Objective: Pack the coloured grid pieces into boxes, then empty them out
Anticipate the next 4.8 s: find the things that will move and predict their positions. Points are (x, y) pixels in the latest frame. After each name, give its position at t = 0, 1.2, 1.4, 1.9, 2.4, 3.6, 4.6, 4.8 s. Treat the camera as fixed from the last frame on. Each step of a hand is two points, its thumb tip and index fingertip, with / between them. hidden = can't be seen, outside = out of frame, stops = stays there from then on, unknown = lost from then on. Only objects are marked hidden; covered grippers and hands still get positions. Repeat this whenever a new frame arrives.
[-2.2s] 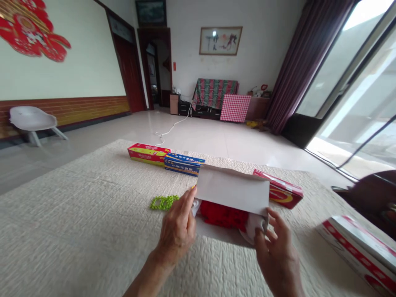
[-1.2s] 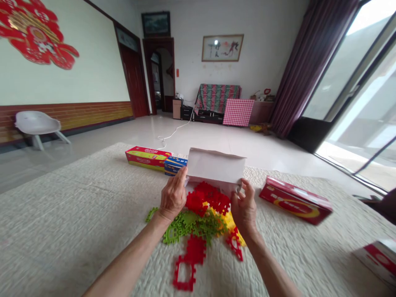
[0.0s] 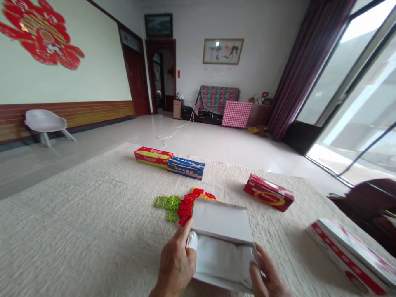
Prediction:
dark red cardboard box: (222, 252) (218, 247) (219, 252) (219, 254) (219, 253) (220, 254) (218, 260) (213, 251)
left hand: (185, 247)/(192, 219) (192, 237)/(187, 215) (192, 236)/(188, 217) (195, 237)/(192, 220) (185, 226)/(190, 220) (195, 239)/(196, 224) (196, 245)/(198, 226) (190, 234)/(192, 220)
right hand: (252, 256)/(253, 244) (248, 257)/(254, 232) (246, 257)/(252, 233) (243, 267)/(245, 245) (241, 267)/(244, 244) (243, 264)/(242, 248) (250, 282)/(233, 237) (243, 267)/(226, 229)

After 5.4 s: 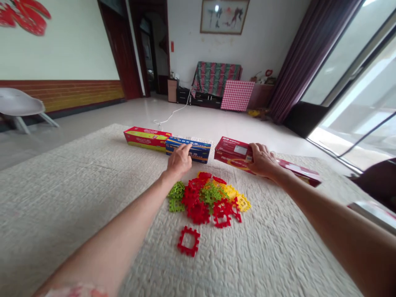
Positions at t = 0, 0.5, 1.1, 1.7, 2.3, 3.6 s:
blue cardboard box: (188, 150) (190, 150) (179, 160) (157, 249) (178, 223) (173, 224)
left hand: (188, 156)/(192, 145) (187, 156)/(195, 142) (176, 167)/(183, 154) (140, 273)/(171, 233) (158, 237)/(174, 197) (149, 238)/(172, 198)
right hand: (248, 161)/(247, 148) (238, 163)/(234, 154) (233, 187)/(230, 158) (174, 289)/(177, 237) (206, 247)/(197, 207) (201, 239)/(199, 205)

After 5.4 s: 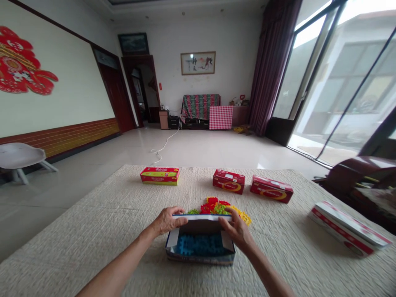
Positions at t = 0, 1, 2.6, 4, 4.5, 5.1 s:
blue cardboard box: (200, 242) (201, 243) (200, 245) (204, 247) (205, 253) (204, 259)
bunch of blue grid pieces: (199, 245) (199, 248) (200, 251) (204, 256) (206, 261) (206, 267)
left hand: (186, 219)/(185, 213) (181, 221)/(185, 222) (162, 233)/(165, 225) (169, 244)/(169, 231) (173, 249)/(175, 248) (165, 258)/(169, 266)
right hand: (222, 217)/(223, 211) (221, 233)/(221, 232) (238, 239)/(237, 229) (237, 248)/(231, 231) (241, 253)/(233, 238) (243, 261)/(236, 245)

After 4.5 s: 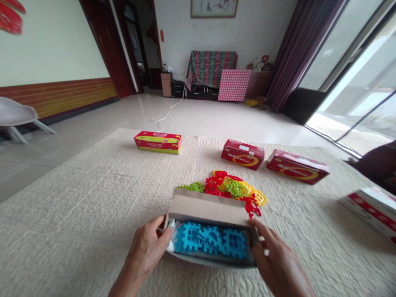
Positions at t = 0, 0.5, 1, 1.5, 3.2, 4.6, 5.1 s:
blue cardboard box: (210, 234) (209, 243) (207, 181) (211, 176) (217, 199) (208, 245) (209, 240)
bunch of blue grid pieces: (209, 240) (209, 250) (205, 186) (207, 182) (198, 195) stops
single blue grid piece: hidden hidden hidden hidden hidden (230, 258) (228, 250)
left hand: (170, 227)/(173, 224) (160, 236)/(164, 244) (170, 175)/(175, 173) (177, 172)/(179, 165) (172, 180)/(176, 174) (168, 222)/(165, 236) (168, 221)/(156, 240)
right hand: (258, 241)/(248, 220) (263, 253)/(253, 231) (242, 189)/(244, 180) (237, 181)/(242, 178) unknown

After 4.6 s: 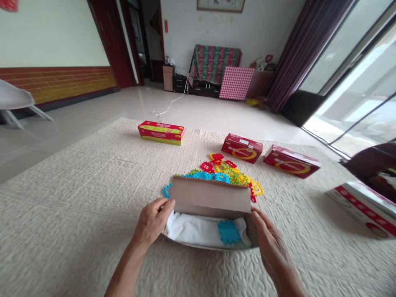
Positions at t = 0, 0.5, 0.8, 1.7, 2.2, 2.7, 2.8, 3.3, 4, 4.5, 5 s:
blue cardboard box: (209, 221) (211, 215) (217, 221) (214, 225) (214, 222) (212, 220) (212, 219) (213, 221) (212, 219) (213, 217) (213, 216)
single blue grid piece: (229, 232) (228, 222) (234, 229) (269, 209) hidden hidden hidden hidden hidden hidden hidden
left hand: (173, 200)/(170, 213) (175, 197)/(164, 213) (183, 202)/(173, 219) (177, 201)/(166, 213) (178, 201)/(170, 213) (163, 191)/(163, 196) (162, 192)/(162, 192) (173, 205)/(173, 191) (174, 198)/(175, 194) stops
right hand: (252, 211)/(246, 208) (262, 213)/(263, 210) (240, 227)/(240, 227) (268, 218)/(267, 210) (272, 211)/(266, 212) (277, 210)/(264, 212) (270, 212)/(261, 212) (255, 217)/(255, 211) (252, 218)/(247, 203) (252, 220)/(248, 209) (250, 224)/(248, 209)

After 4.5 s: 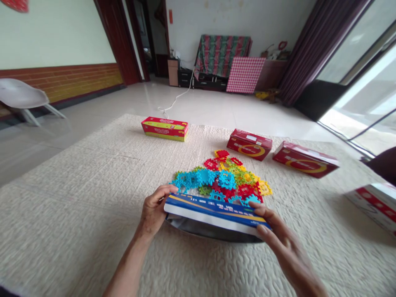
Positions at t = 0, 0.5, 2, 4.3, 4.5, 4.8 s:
blue cardboard box: (215, 218) (215, 216) (215, 214) (206, 205) (216, 176) (209, 137)
left hand: (174, 196)/(177, 192) (171, 198)/(178, 193) (169, 208)/(175, 200) (175, 196)/(179, 195) (173, 164)/(174, 162) (181, 137)/(187, 131)

